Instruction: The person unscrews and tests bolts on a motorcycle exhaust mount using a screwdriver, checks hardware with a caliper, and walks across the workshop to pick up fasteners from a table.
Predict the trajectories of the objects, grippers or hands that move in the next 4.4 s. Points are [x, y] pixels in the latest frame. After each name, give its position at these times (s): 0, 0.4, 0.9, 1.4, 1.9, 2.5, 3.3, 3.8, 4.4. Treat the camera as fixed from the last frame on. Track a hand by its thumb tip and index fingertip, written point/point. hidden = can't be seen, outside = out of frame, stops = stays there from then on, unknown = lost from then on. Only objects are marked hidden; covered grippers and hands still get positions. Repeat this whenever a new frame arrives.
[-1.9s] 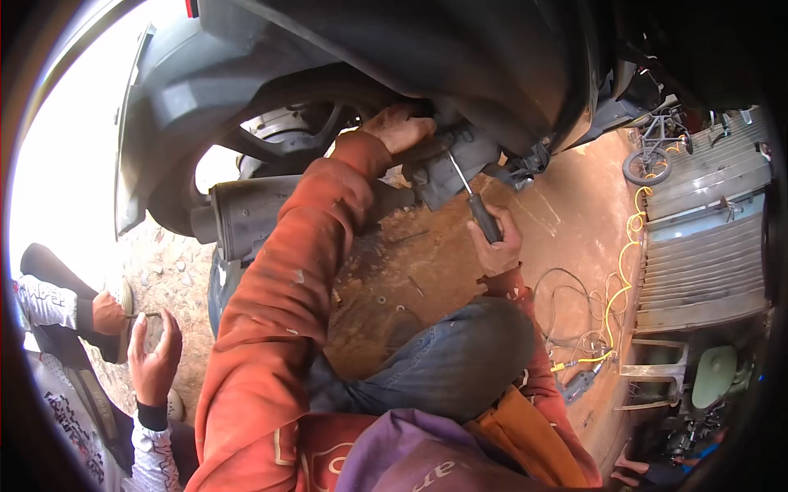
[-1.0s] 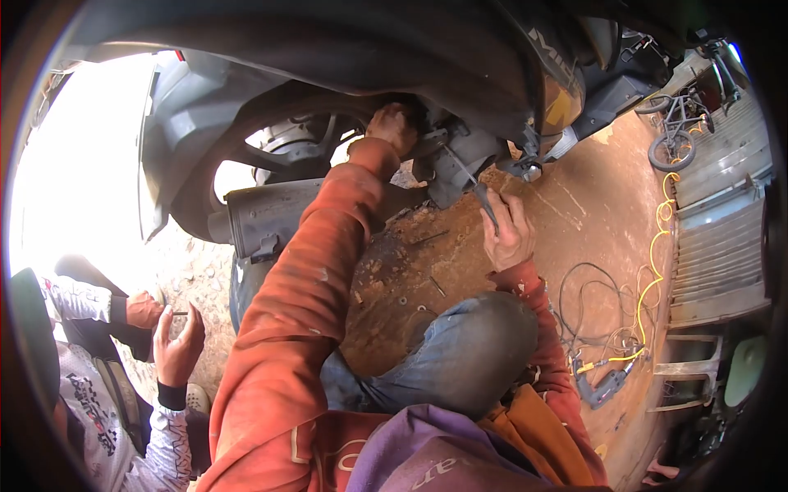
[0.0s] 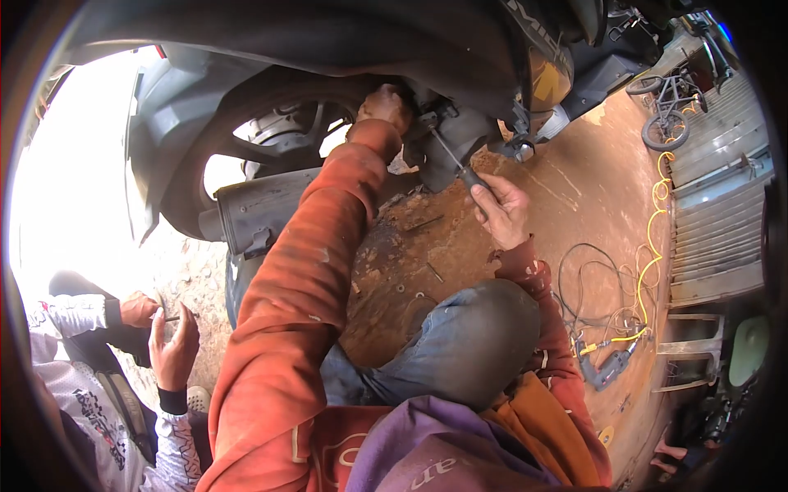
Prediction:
left hand: [400, 103]/[397, 100] [403, 103]/[399, 94] [401, 105]/[394, 100] [399, 102]/[393, 97] [400, 105]/[395, 99] [402, 100]/[393, 98] [402, 117]/[410, 109] stops

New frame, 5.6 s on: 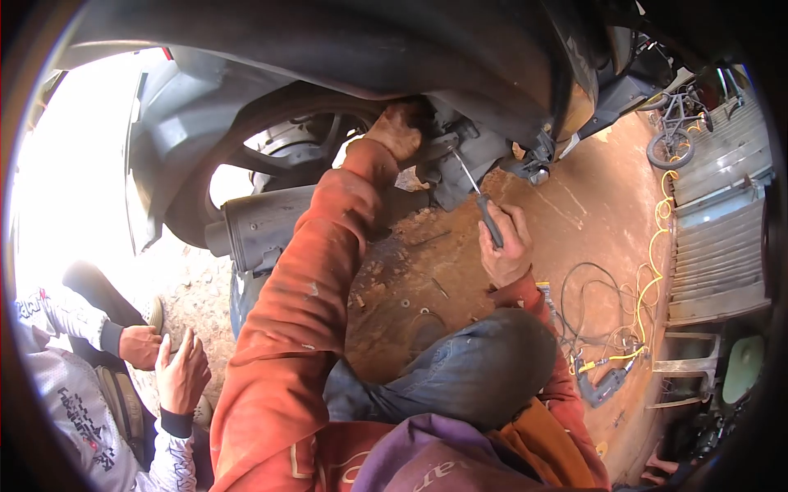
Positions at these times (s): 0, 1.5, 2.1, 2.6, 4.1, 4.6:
left hand: [420, 131]/[424, 123] [427, 118]/[425, 117] [426, 120]/[423, 119] [429, 111]/[426, 109] [405, 140]/[418, 115] [411, 160]/[428, 126]

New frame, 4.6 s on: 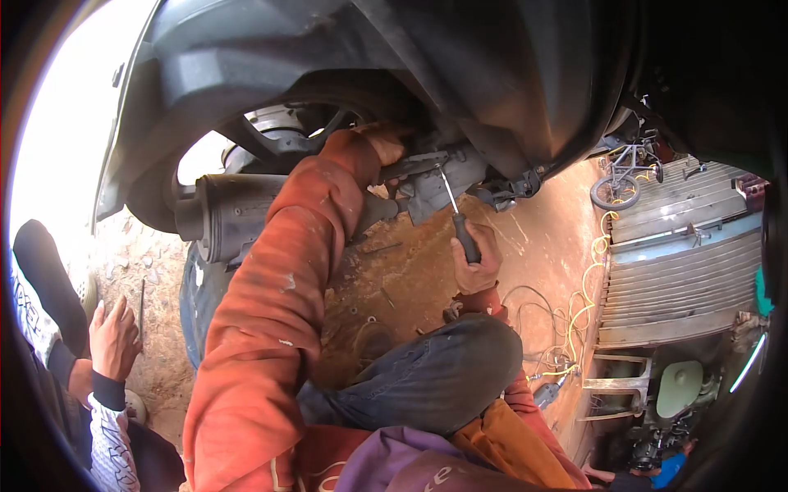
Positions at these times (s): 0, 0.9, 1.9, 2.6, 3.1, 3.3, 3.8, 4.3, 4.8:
left hand: [395, 171]/[415, 141] [403, 152]/[416, 131] [404, 152]/[413, 135] [410, 141]/[416, 130] [421, 130]/[419, 120] [414, 121]/[416, 111] [410, 123]/[408, 118] stops

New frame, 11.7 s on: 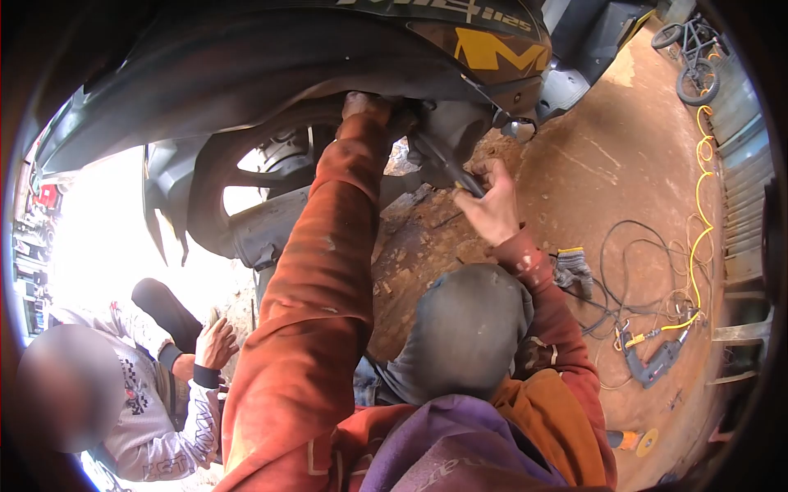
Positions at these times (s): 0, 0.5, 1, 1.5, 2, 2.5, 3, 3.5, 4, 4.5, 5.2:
right hand: [457, 186]/[470, 166] [461, 187]/[465, 181] [461, 184]/[465, 186] [453, 188]/[461, 167] [456, 179]/[454, 170] [447, 191]/[447, 164] [447, 194]/[451, 176] [460, 185]/[451, 159] [450, 185]/[452, 171] [448, 185]/[459, 166] [457, 193]/[455, 172]

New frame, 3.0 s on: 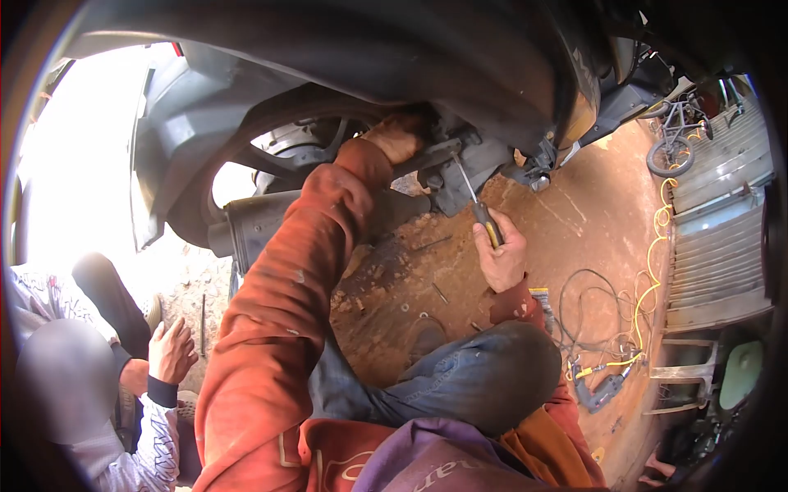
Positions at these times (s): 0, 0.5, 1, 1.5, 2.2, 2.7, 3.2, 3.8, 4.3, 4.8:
right hand: [474, 228]/[479, 211] [492, 224]/[495, 200] [485, 222]/[485, 208] [483, 221]/[494, 206] [487, 230]/[495, 212] [484, 220]/[482, 218] [484, 226]/[494, 211] [478, 226]/[490, 209] [497, 215]/[490, 212] [489, 224]/[496, 210]

